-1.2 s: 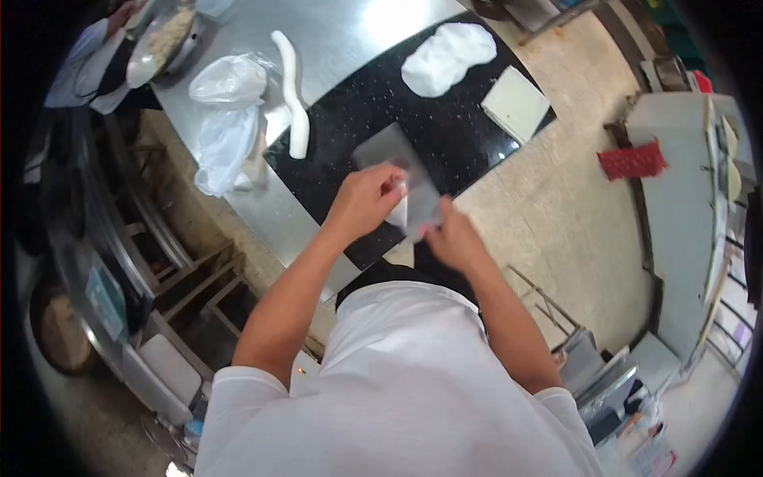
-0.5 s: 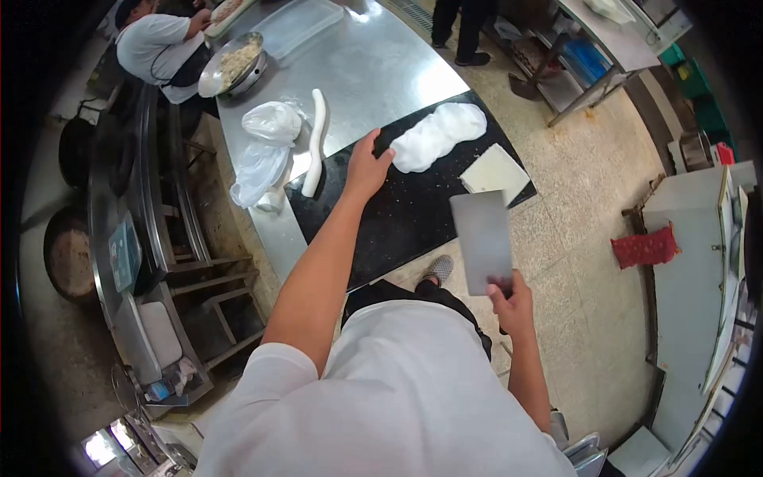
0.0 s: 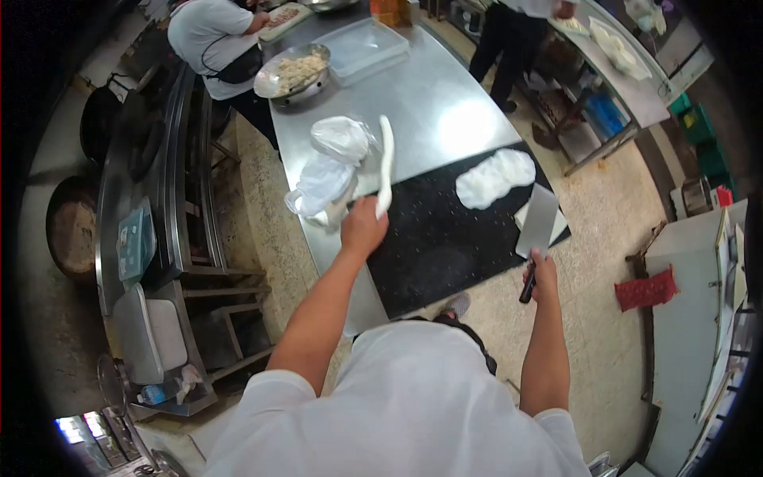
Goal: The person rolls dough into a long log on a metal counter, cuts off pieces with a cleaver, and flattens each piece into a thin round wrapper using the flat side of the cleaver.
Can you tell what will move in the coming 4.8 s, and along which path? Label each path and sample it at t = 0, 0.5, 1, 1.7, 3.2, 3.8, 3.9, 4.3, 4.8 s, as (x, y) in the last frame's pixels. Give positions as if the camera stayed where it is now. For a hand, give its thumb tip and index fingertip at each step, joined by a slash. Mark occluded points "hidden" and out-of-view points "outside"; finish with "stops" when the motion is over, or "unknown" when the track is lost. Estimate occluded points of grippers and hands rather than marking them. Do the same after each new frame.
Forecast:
steel cleaver with black handle: (536, 227) (520, 277) (540, 301) (546, 228) (526, 309) (542, 237) (554, 237) (544, 245) (431, 273)
long white dough log: (386, 166) (412, 189) (392, 207) (387, 213) (392, 203) (396, 197) (392, 213) (378, 204) (389, 202)
left hand: (385, 212)/(376, 199) (441, 276)/(450, 244) (408, 282)/(415, 246) (417, 281)/(409, 244) (431, 279)/(443, 253) (450, 261)/(444, 231) (431, 283)/(426, 255) (438, 248)/(435, 236) (386, 253)/(381, 239)
right hand: (534, 245)/(533, 253) (513, 301)/(514, 306) (530, 324)/(530, 328) (540, 249)/(537, 256) (511, 334)/(506, 339) (540, 253)/(535, 261) (550, 261)/(542, 269) (540, 263)/(535, 269) (436, 317)/(442, 318)

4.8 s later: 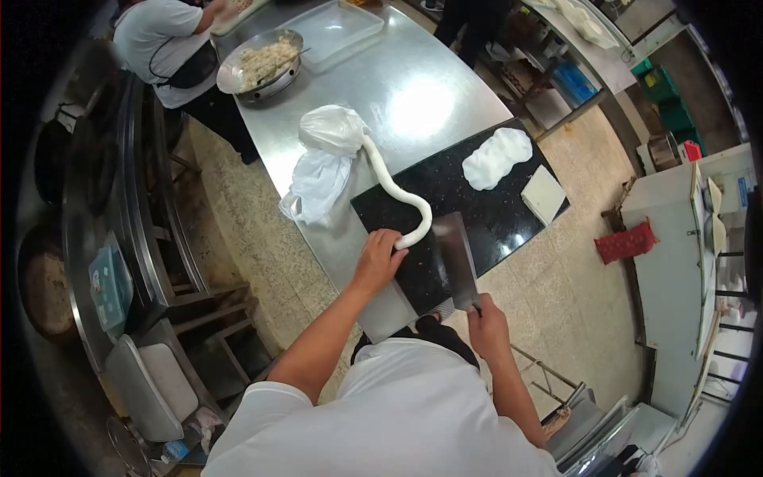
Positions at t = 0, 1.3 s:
steel cleaver with black handle: (457, 262) (545, 211)
left hand: (404, 248)/(399, 235) (486, 275)/(495, 244)
right hand: (471, 305)/(475, 305) (548, 227)/(540, 235)

